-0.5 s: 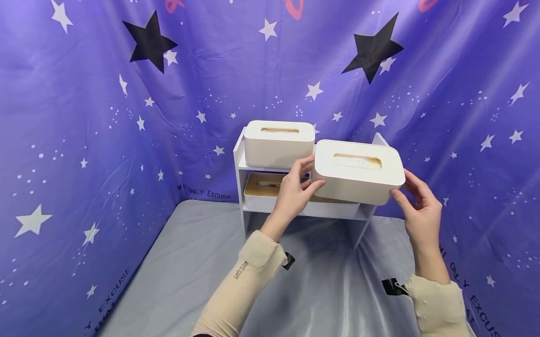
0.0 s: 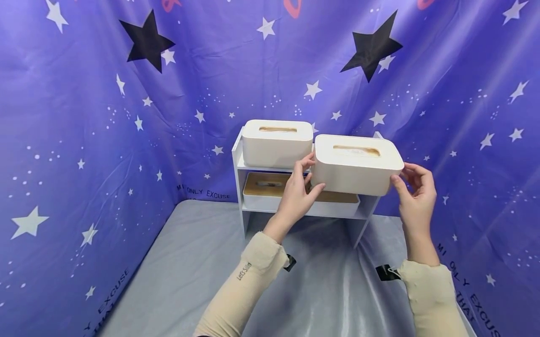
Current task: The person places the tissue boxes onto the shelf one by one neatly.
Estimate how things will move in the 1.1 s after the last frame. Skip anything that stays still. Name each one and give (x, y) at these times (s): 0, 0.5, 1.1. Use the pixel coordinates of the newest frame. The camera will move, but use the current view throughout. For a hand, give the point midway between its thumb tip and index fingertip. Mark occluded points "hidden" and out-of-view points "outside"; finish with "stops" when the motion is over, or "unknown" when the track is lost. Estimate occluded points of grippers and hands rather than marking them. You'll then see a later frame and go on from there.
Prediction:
white tissue box: (356, 164) (355, 157) (353, 150)
right hand: (405, 168) (403, 160) (390, 158)

